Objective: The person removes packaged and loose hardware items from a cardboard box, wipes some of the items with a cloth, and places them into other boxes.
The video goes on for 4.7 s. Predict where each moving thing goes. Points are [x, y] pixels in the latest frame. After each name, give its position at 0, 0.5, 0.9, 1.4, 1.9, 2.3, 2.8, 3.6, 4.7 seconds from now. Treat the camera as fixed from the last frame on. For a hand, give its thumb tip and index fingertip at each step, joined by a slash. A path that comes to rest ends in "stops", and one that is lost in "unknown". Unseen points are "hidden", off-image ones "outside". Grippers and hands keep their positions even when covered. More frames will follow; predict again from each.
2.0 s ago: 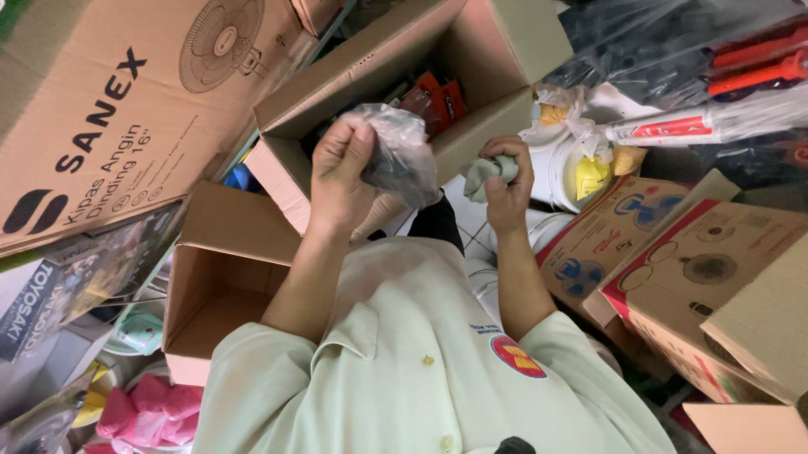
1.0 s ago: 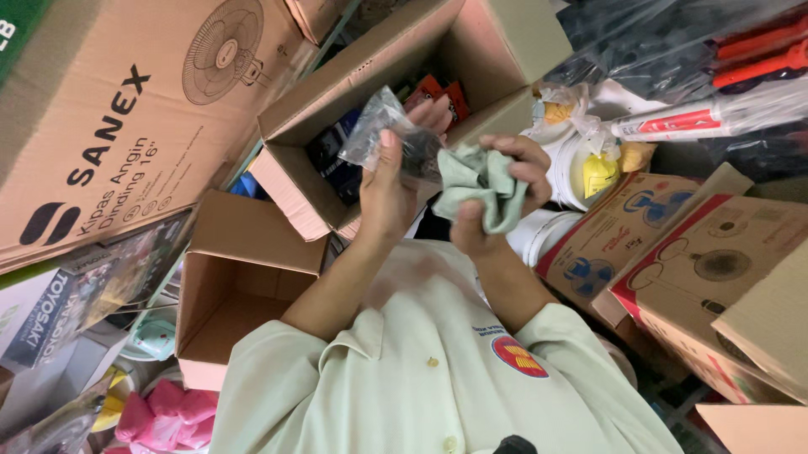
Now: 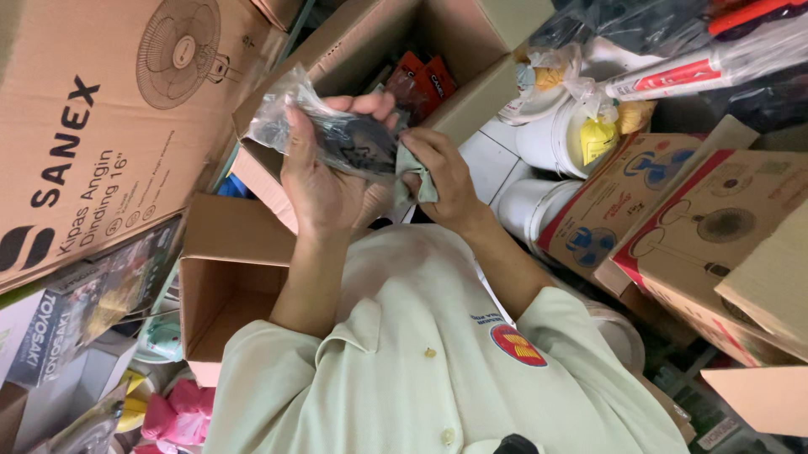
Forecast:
pale green cloth: [412, 173] [406, 161] [506, 146] [449, 199] [503, 150] [450, 148] [469, 169] [485, 172] outside
bagged black cable with blue plugs: [331, 131] [332, 120] [340, 123] [354, 128] [331, 121] [406, 148] [424, 168] [461, 141] outside
left hand: [285, 116]/[340, 105] [284, 105]/[332, 81] [252, 99]/[290, 72] [253, 92]/[281, 65] [328, 121]/[354, 87] [416, 163]/[428, 172] [422, 168]/[441, 164] [447, 134]/[451, 137] outside
right hand: [408, 172]/[411, 143] [410, 186]/[408, 172] [508, 156]/[517, 135] [454, 164]/[436, 156] [522, 138]/[520, 119] [434, 112]/[428, 106] [439, 167]/[442, 156] [481, 135]/[476, 119] outside

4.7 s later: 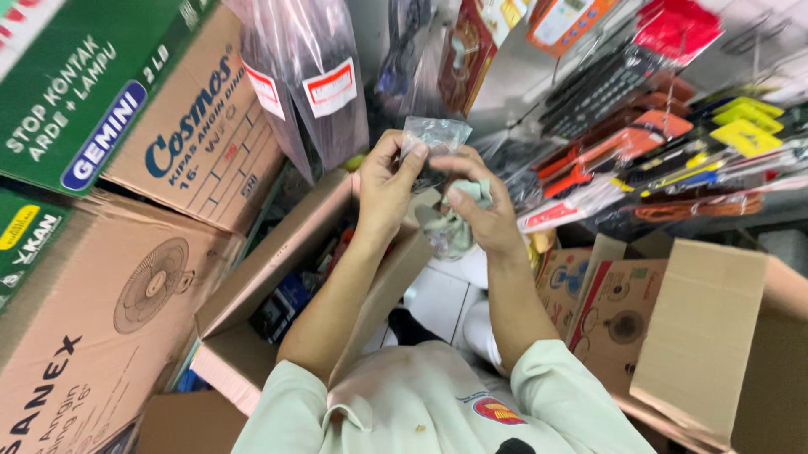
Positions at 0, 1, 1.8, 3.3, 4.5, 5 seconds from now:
pale green cloth: [465, 206] outside [435, 56] [401, 236] [378, 261] [366, 300]
bagged black cable with blue plugs: [432, 154] outside outside hidden hidden hidden
black cable in clear bag: hidden hidden hidden [335, 264] [345, 282] [339, 305]
left hand: [421, 148]/[422, 150] outside [403, 58]/[390, 34] [348, 275]/[338, 256] [334, 286]/[352, 266] [336, 302]/[342, 294]
right hand: [450, 194]/[437, 165] outside [422, 42]/[424, 15] [397, 246]/[395, 235] [360, 266]/[359, 247] [347, 289]/[358, 294]

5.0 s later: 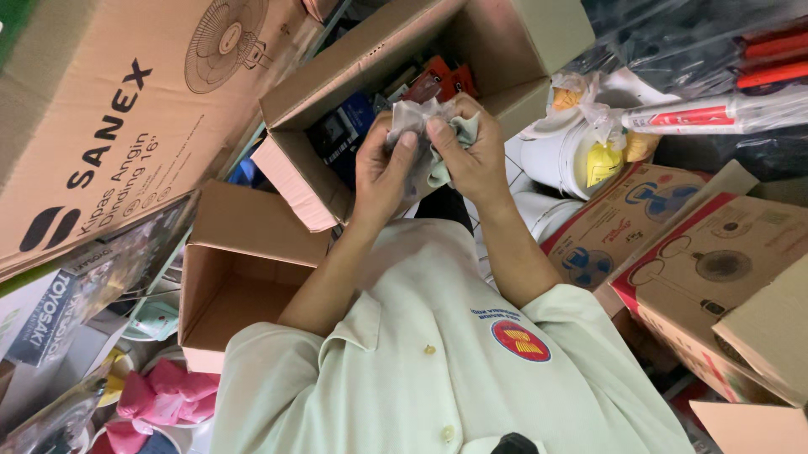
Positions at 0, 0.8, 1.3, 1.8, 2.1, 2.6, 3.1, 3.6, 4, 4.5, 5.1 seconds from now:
pale green cloth: [452, 145] [437, 137] [439, 142] [417, 162] [450, 189] [415, 177] [479, 157] [427, 174] [430, 182] [500, 176] [479, 192]
black cable in clear bag: [414, 141] [404, 142] [404, 136] [378, 113] [350, 119] [357, 122] [377, 141] [379, 131] [394, 132] [410, 153] [445, 161]
left hand: [411, 136]/[421, 128] [404, 150]/[423, 150] [387, 138]/[407, 128] [349, 113]/[368, 97] [285, 109]/[303, 81] [311, 119]/[338, 92] [342, 120]/[361, 125] [393, 139]/[409, 103] [381, 137]/[427, 103] [372, 137]/[437, 121] [431, 165]/[447, 103]
right hand: [433, 121]/[442, 133] [436, 120]/[432, 100] [441, 122]/[444, 100] [409, 170]/[410, 145] [448, 180]/[453, 147] [410, 164]/[422, 136] [458, 171]/[491, 129] [411, 180]/[424, 152] [426, 200]/[449, 163] [484, 167]/[503, 133] [449, 182]/[457, 168]

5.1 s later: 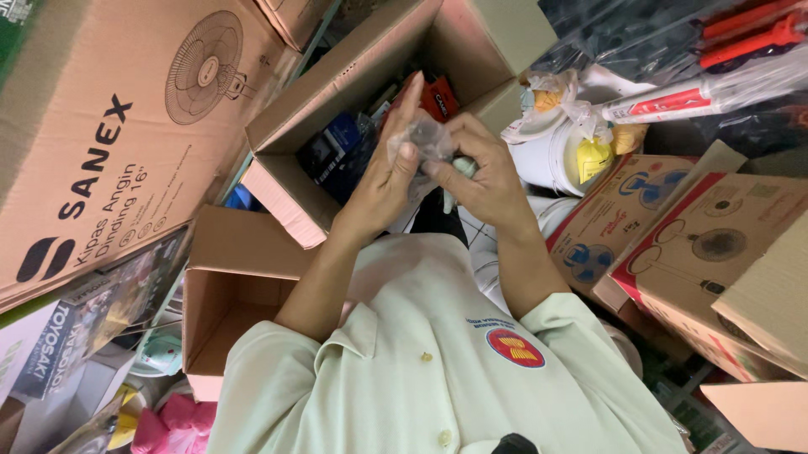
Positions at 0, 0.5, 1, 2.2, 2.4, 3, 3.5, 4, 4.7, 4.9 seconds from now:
pale green cloth: [460, 174] [465, 174] [470, 184] [461, 186] [460, 186] [466, 179] [466, 177] [464, 181] [577, 49] outside
black cable in clear bag: [423, 145] [443, 133] [455, 141] [444, 148] [443, 148] [444, 138] [439, 143] [440, 142] outside outside
left hand: [407, 146]/[418, 89] [428, 142]/[434, 133] [438, 133]/[443, 129] [437, 133]/[434, 139] [434, 134]/[432, 140] [434, 144]/[437, 142] [430, 142]/[426, 146] [437, 149]/[435, 149] outside outside
right hand: [430, 167]/[436, 153] [465, 138]/[453, 123] [473, 150]/[458, 130] [461, 154]/[449, 139] [460, 155]/[449, 139] [453, 145]/[449, 128] [448, 153]/[443, 134] [452, 149]/[443, 132] outside outside

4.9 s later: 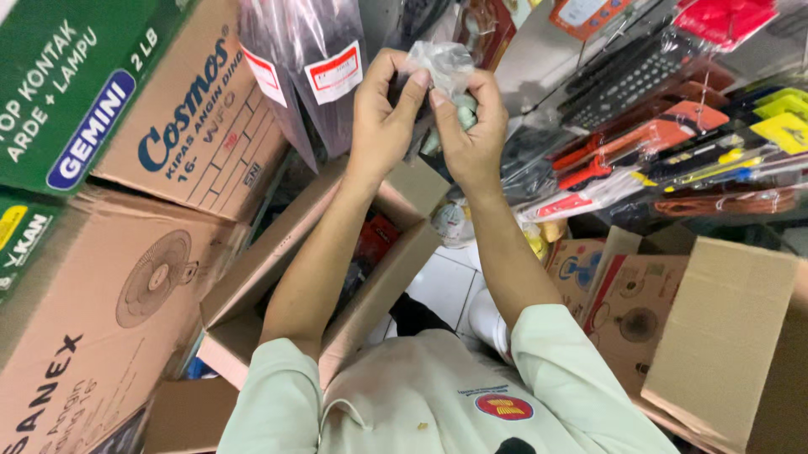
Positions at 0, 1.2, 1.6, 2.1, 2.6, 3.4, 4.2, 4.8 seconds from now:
pale green cloth: [457, 122] outside outside outside outside outside outside [392, 238]
black cable in clear bag: [433, 78] outside outside outside outside outside outside hidden
left hand: [422, 76]/[420, 78] outside outside outside outside outside outside [395, 242]/[382, 213]
right hand: [439, 95]/[453, 76] outside outside outside outside outside outside [394, 246]/[387, 213]

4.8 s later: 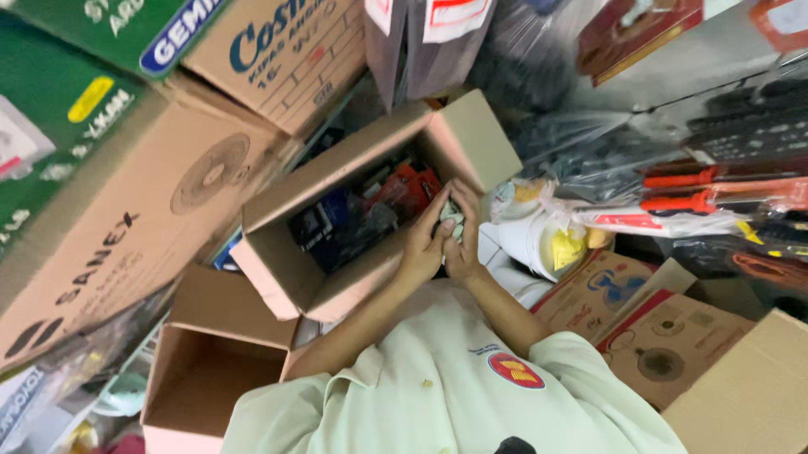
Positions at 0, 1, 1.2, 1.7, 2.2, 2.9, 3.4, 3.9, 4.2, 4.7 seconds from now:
pale green cloth: [451, 219] [417, 243] [415, 236] [422, 231] [441, 330] [528, 413] [568, 427] outside [547, 441] outside
clear bag with dark coiled cord: hidden [363, 204] [369, 197] [348, 208] [412, 298] [495, 367] [491, 376] [506, 396] [501, 413] [522, 422]
left hand: [450, 222]/[446, 188] [372, 222]/[371, 210] [378, 218]/[370, 202] [347, 204]/[353, 200] [397, 299]/[417, 290] [484, 368]/[510, 358] [482, 377]/[501, 362] [498, 402]/[512, 397] [491, 393]/[505, 391] [520, 435]/[514, 424]
right hand: [450, 229]/[454, 193] [410, 233]/[408, 225] [407, 228]/[406, 221] [417, 232]/[419, 216] [420, 325]/[436, 310] [509, 421]/[543, 421] [561, 430]/[589, 424] outside/[591, 436] [499, 450]/[515, 444] outside

